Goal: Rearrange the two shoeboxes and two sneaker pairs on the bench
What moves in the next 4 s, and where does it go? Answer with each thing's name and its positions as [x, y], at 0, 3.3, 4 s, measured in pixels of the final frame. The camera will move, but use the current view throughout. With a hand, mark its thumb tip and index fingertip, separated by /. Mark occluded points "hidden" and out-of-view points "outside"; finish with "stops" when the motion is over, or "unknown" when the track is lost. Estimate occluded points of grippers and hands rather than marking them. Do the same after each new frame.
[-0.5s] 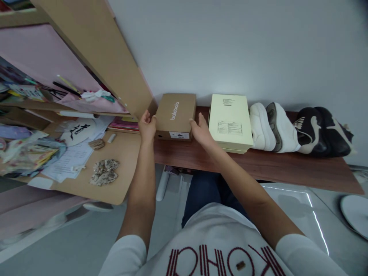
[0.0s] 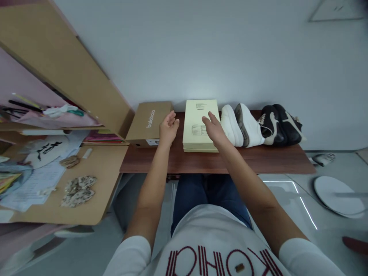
pale yellow shoebox: [201, 125] [195, 119] [191, 124]
left hand: [179, 120]/[175, 112] [178, 132]/[174, 123] [174, 140]/[170, 130]

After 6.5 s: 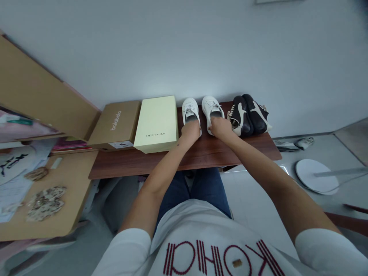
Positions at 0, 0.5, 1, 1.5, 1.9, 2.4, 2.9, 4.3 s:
black sneaker with cream stripe: [240, 117] [240, 117] [240, 117] [239, 114] [234, 113] [229, 111] [230, 114] [226, 115]
black sneaker with cream stripe: [256, 114] [256, 114] [256, 114] [258, 113] [259, 112] [250, 110] [249, 112] [246, 112]
left hand: [201, 129]/[200, 128] [197, 131]/[197, 130] [207, 125]/[205, 119] [243, 133]/[237, 130] [244, 132]/[240, 129] [238, 127]/[238, 123] [240, 128]/[241, 125] [148, 149]/[147, 150]
right hand: [209, 128]/[212, 125] [205, 130]/[206, 127] [213, 121]/[215, 117] unknown

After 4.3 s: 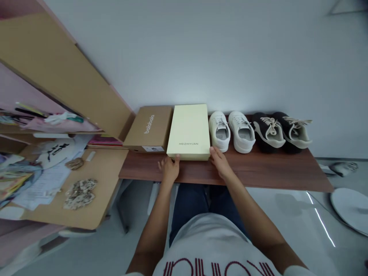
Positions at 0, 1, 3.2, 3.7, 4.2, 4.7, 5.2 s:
brown shoebox: [149, 128] [149, 128] [149, 128] [149, 128] [149, 128] [140, 133] [144, 131]
left hand: [176, 155]/[174, 155] [208, 155]/[206, 144] [153, 157]/[135, 156] unknown
right hand: [210, 149]/[209, 145] [228, 150]/[227, 147] [215, 163]/[215, 152] [186, 158]/[186, 141] [154, 143]/[165, 135] [162, 138]/[157, 139] [160, 166]/[160, 158]

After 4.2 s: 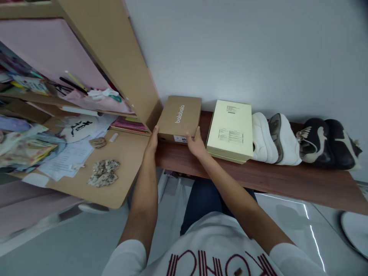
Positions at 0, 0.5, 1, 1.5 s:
left hand: [155, 127]/[159, 125] [161, 134]/[164, 120] [183, 133]/[182, 126] [166, 129]/[162, 126]
right hand: [187, 134]/[194, 129] [199, 131]/[189, 131] [196, 159]/[194, 151] [220, 154]/[230, 139]

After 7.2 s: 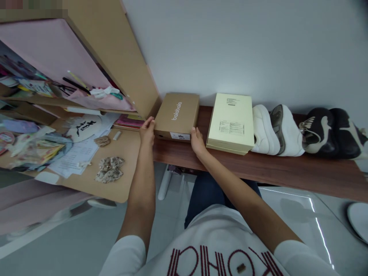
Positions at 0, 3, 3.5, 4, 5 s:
pale yellow shoebox: [232, 123] [219, 113] [225, 114] [219, 113] [217, 122]
left hand: [153, 119]/[152, 117] [206, 130]/[207, 120] [206, 132]/[208, 136] [201, 127]/[198, 123] [200, 133]/[195, 127]
right hand: [193, 127]/[192, 126] [232, 122]/[234, 111] [247, 125]/[248, 114] unknown

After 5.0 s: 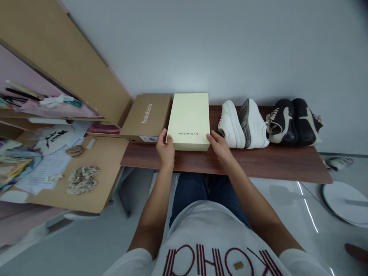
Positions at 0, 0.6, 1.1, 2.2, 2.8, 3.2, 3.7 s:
white sneaker: [231, 124] [235, 125] [231, 124] [227, 117] [224, 118] [224, 119] [227, 121]
white sneaker: [254, 124] [257, 125] [255, 124] [251, 119] [244, 118] [243, 120] [248, 117]
left hand: [169, 134]/[166, 129] [229, 144]/[223, 131] [231, 141]/[225, 137] [231, 138]/[233, 135] [226, 137]/[228, 133] [227, 137]/[228, 133] [265, 132]/[262, 124]

